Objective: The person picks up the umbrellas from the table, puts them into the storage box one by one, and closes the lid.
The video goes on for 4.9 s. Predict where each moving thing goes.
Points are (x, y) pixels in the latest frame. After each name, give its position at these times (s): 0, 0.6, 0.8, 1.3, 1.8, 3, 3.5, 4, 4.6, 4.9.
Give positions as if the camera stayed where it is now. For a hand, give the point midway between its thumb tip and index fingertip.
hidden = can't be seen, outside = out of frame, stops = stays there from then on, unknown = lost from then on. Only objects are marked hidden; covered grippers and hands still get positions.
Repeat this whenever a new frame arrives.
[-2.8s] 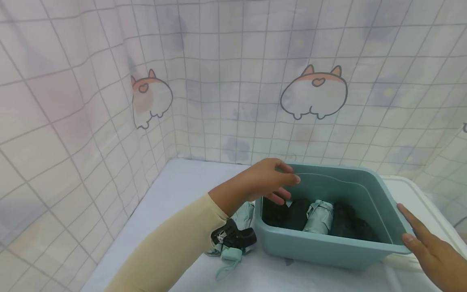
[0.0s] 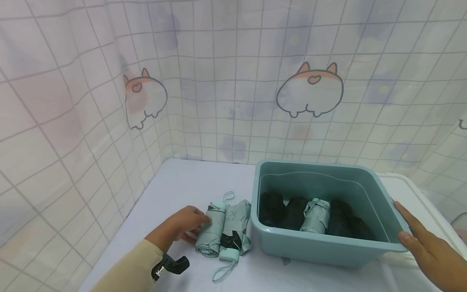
mint rolled umbrella: (211, 230) (212, 230) (212, 230) (212, 223) (214, 211) (227, 189) (233, 185) (239, 182) (253, 185) (258, 186)
left hand: (208, 217) (211, 219) (211, 219) (209, 212) (211, 201) (222, 178) (228, 175) (234, 171) (246, 172) (252, 173)

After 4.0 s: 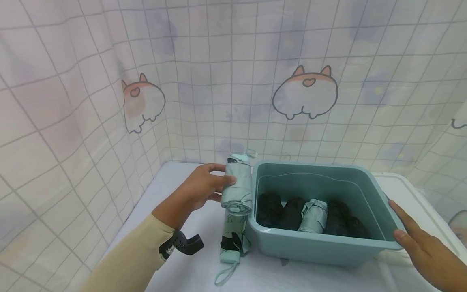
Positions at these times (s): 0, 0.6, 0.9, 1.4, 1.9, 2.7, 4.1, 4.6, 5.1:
mint rolled umbrella: (237, 184) (250, 186) (256, 187) (266, 193) (308, 214) stops
left hand: (232, 173) (244, 173) (249, 175) (257, 179) (250, 179) (228, 190) (227, 219) (230, 223) (234, 221)

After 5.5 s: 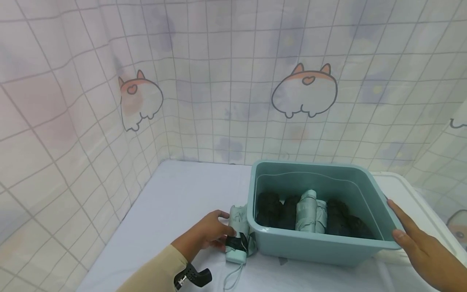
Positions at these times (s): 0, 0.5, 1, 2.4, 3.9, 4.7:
mint umbrella with black band: (239, 234) (232, 229) (227, 212) (232, 184) (277, 206) (277, 206)
left hand: (233, 221) (225, 217) (219, 202) (223, 175) (254, 178) (250, 189)

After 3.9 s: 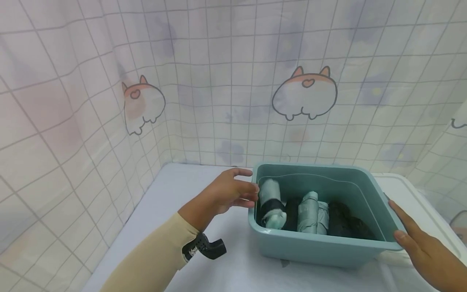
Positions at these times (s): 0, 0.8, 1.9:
left hand: (255, 180) (251, 190) (255, 237)

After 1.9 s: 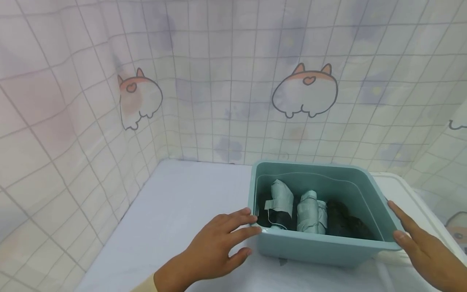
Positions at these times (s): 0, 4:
white box lid with gray handle: (412, 213) (401, 201)
right hand: (383, 212) (395, 205)

